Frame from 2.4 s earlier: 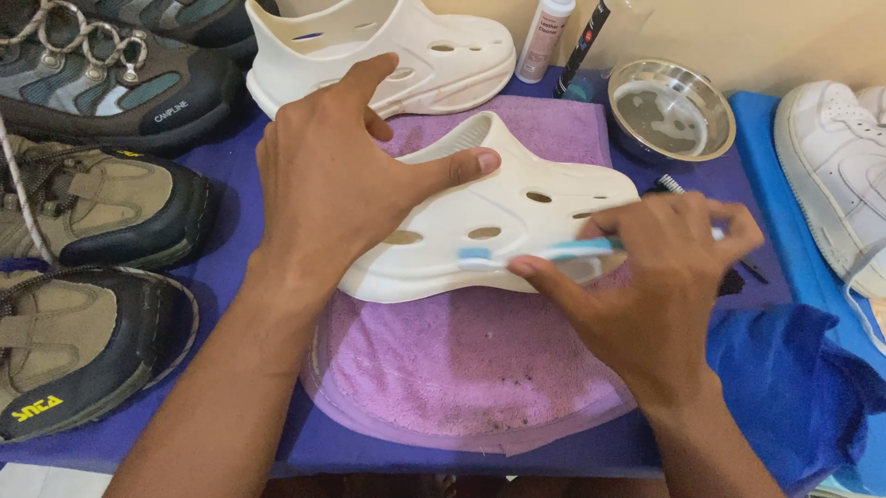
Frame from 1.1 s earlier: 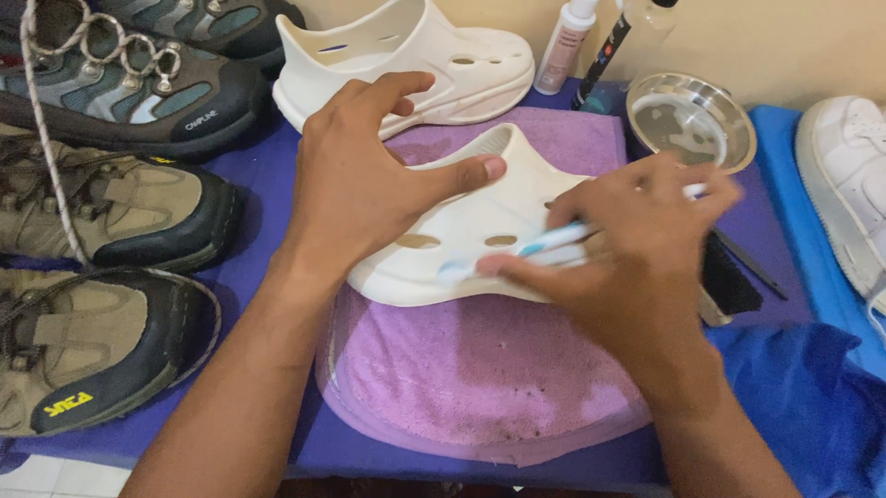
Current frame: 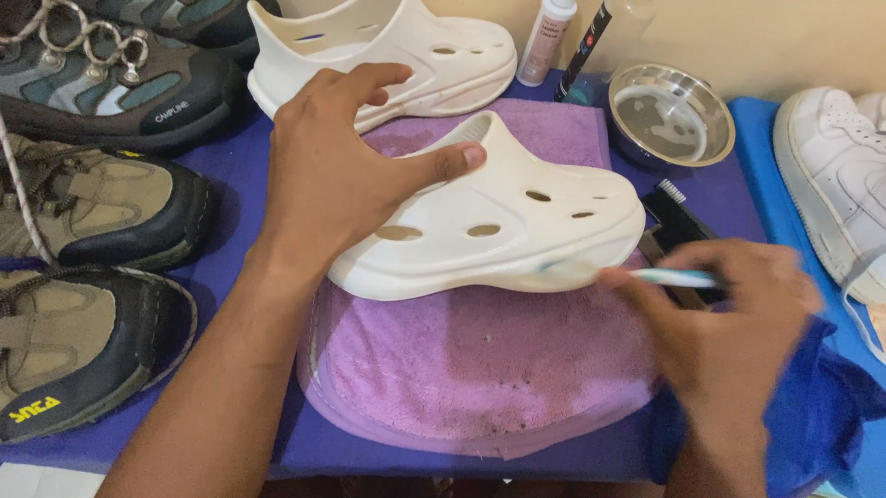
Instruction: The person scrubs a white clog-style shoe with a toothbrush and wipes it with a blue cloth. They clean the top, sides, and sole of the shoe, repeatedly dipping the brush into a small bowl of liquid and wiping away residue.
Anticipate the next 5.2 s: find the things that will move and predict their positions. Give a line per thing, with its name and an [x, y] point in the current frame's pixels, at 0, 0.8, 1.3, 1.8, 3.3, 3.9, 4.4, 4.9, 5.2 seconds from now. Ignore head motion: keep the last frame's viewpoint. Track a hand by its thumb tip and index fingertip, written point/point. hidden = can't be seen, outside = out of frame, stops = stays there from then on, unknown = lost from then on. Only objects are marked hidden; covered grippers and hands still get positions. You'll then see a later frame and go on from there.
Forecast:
white clog shoe: [487, 217] [488, 211] [489, 213] [490, 212] [493, 206] [489, 203] [488, 203] [485, 206] [486, 199]
white and blue toothbrush: [658, 275] [679, 280] [694, 245] [666, 237] [558, 279] [496, 293] [548, 257] [558, 215] [542, 201]
left hand: [475, 155]/[410, 68] [471, 152]/[411, 67] [473, 152]/[412, 68] [477, 150]/[413, 69] [462, 181]/[419, 89] [457, 170]/[422, 99] [458, 173]/[425, 102] [412, 99]/[434, 113] [391, 81]/[436, 120]
right hand: [603, 274]/[666, 266] [628, 263]/[676, 276] [630, 239]/[684, 241] [617, 230]/[667, 233] [485, 284]/[563, 269] [420, 307]/[498, 284] [474, 266]/[544, 243] [498, 217]/[567, 201] [476, 211]/[554, 191]

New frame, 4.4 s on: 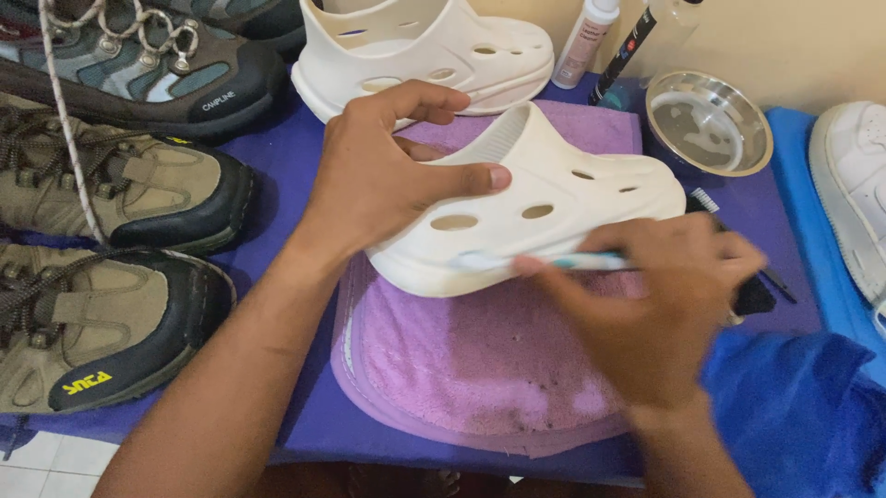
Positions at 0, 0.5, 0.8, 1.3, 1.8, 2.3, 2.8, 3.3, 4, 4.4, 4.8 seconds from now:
white clog shoe: [527, 205] [525, 208] [528, 201] [529, 201] [530, 205] [531, 208] [533, 207] [526, 226] [533, 236] stops
white and blue toothbrush: [584, 261] [596, 220] [581, 205] [617, 210] [615, 233] [633, 206] [654, 164] [672, 202] [639, 207] [657, 204] [643, 202]
left hand: [502, 175]/[469, 103] [463, 100]/[478, 114] [446, 81]/[479, 121] [441, 79]/[477, 120] [444, 81]/[476, 121] [450, 83]/[479, 123] [449, 88]/[487, 125] [501, 158]/[456, 164] [500, 220]/[562, 177] [477, 217]/[555, 182] [491, 210]/[552, 175]
right hand: [509, 267]/[580, 248] [534, 220]/[606, 206] [514, 212]/[594, 196] [547, 213]/[625, 200] [550, 235]/[627, 215] [566, 202]/[656, 196] [600, 148]/[658, 162] [617, 196]/[677, 195] [552, 227]/[654, 202] [561, 215]/[662, 201] [561, 207]/[626, 205]

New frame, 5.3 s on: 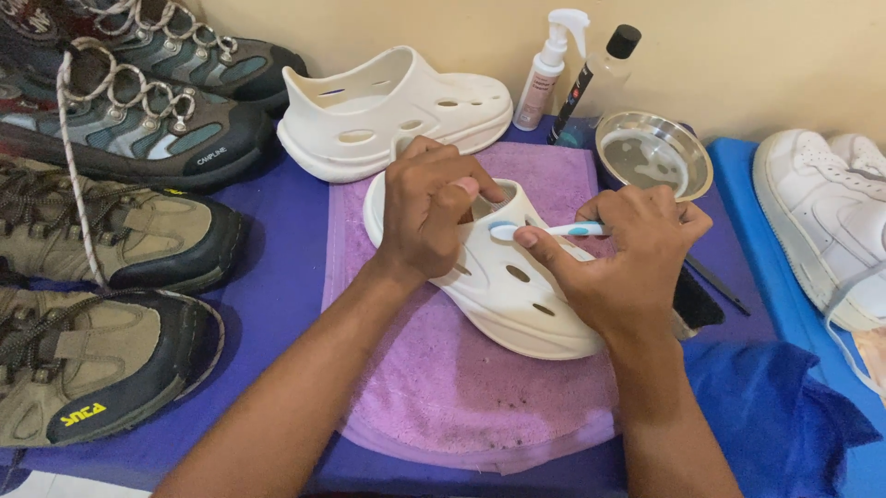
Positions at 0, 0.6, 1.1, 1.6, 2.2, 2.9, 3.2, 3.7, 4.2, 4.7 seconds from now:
white and blue toothbrush: [588, 228] [559, 216] [593, 205] [585, 224] [623, 211] [608, 212] [616, 211] [588, 233] [572, 245] [590, 236]
left hand: [470, 186]/[500, 204] [449, 196]/[487, 217] [446, 223]/[489, 219] [451, 226]/[487, 222] [451, 226]/[488, 225] [453, 225]/[489, 227] [454, 224]/[488, 228] [449, 218]/[490, 226] stops
right hand: [512, 237]/[581, 235] [492, 237]/[561, 210] [494, 228]/[578, 207] [491, 245]/[570, 219] [523, 225]/[603, 208] [524, 220]/[588, 216] [524, 216]/[587, 217] [484, 238]/[568, 229] [491, 256]/[566, 235] [520, 241]/[571, 233]

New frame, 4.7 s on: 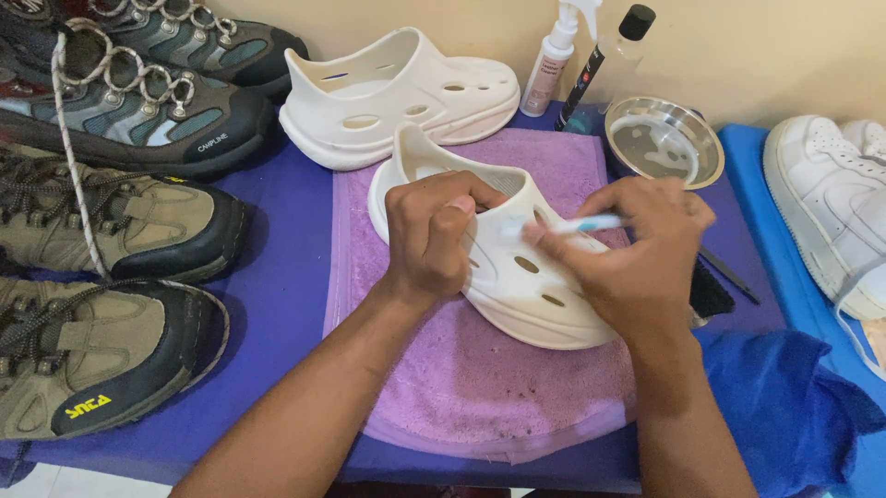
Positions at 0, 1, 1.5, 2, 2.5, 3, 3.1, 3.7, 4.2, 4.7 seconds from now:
white and blue toothbrush: [602, 223] [603, 229] [595, 241] [626, 249] [641, 260] [636, 266] [651, 253] [649, 300] stops
blue cloth: [778, 404] [778, 404] [778, 404] [778, 404] [778, 404] [778, 404] [778, 404] [778, 404] [779, 412] [725, 384]
left hand: [464, 201]/[499, 217] [469, 207]/[501, 217] [468, 206]/[501, 218] [467, 206]/[499, 218] [469, 210]/[499, 217] [470, 210]/[499, 220] [473, 210]/[501, 219] [444, 163]/[453, 141] [405, 132]/[421, 130] [410, 129]/[431, 146]
right hand: [531, 228]/[583, 219] [514, 243]/[583, 230] [518, 254]/[583, 240] [553, 260]/[603, 253] [572, 274]/[616, 268] [570, 287]/[614, 276] [598, 259]/[632, 257] [663, 242]/[653, 228] [694, 409]/[718, 366] unknown

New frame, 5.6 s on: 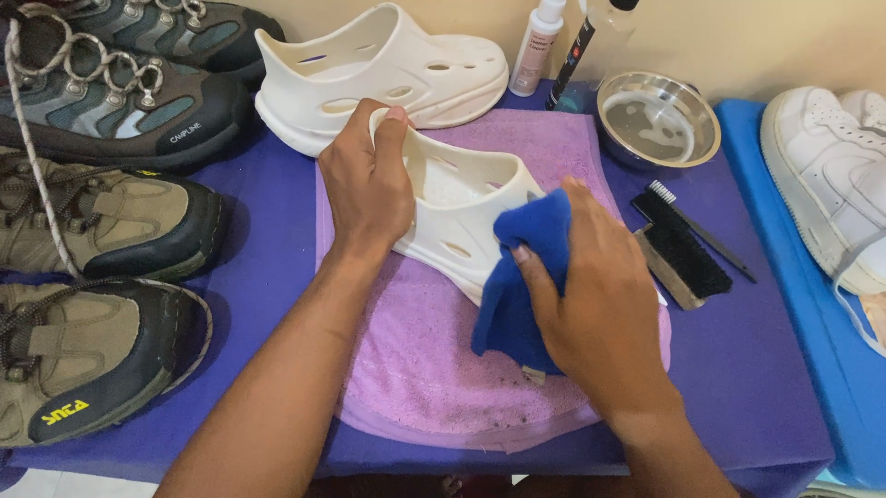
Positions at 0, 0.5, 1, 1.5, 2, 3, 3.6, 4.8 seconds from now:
white clog shoe: [491, 225] [487, 225] [481, 223] [506, 231] [483, 207] [517, 168] [492, 142] [520, 170]
blue cloth: [526, 281] [531, 289] [500, 275] [561, 351] [512, 241] [597, 196] [473, 228] [541, 219]
left hand: [391, 114]/[406, 137] [391, 114]/[409, 136] [383, 112]/[404, 139] [385, 109]/[404, 136] [391, 108]/[411, 133] [414, 141]/[430, 118] [392, 130]/[406, 153] [419, 128]/[429, 154]
right hand: [521, 252]/[565, 183] [531, 252]/[572, 186] [493, 263]/[538, 176] [554, 380]/[523, 340] [492, 289]/[550, 179] [602, 228]/[661, 143] [458, 318]/[443, 219] [574, 247]/[581, 161]

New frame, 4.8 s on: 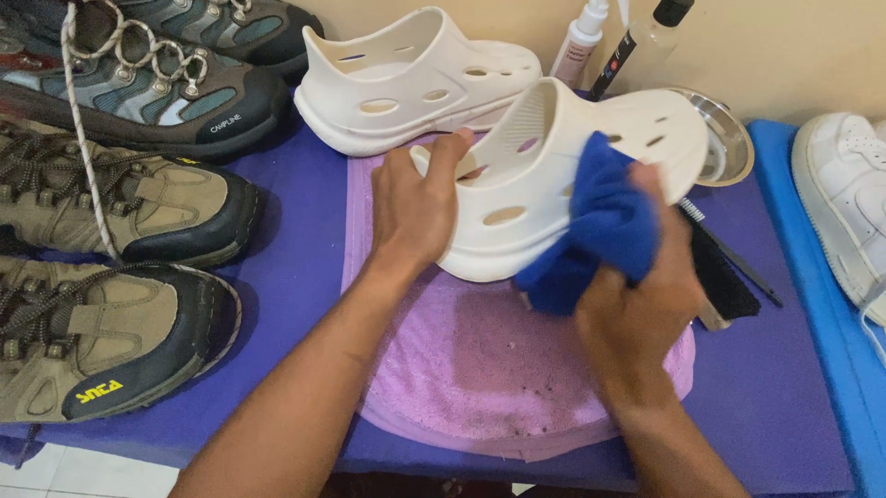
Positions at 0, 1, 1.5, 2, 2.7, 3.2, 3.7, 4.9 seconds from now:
white clog shoe: [556, 180] [571, 189] [556, 210] [568, 181] [564, 158] [566, 146] [565, 166] [547, 159]
blue cloth: [592, 232] [552, 237] [612, 243] [692, 264] [518, 337] [543, 268] [590, 250] [546, 263]
left hand: [460, 134]/[464, 159] [478, 166]/[483, 186] [475, 158]/[457, 200] [434, 124]/[472, 163] [413, 126]/[456, 154] [406, 129]/[452, 126] [410, 126]/[451, 128] [409, 111]/[440, 135]
right hand: [607, 260]/[621, 175] [569, 281]/[562, 189] [620, 245]/[646, 177] [716, 242]/[752, 205] [525, 342]/[524, 299] [539, 297]/[536, 250] [607, 294]/[615, 204] [557, 335]/[542, 251]

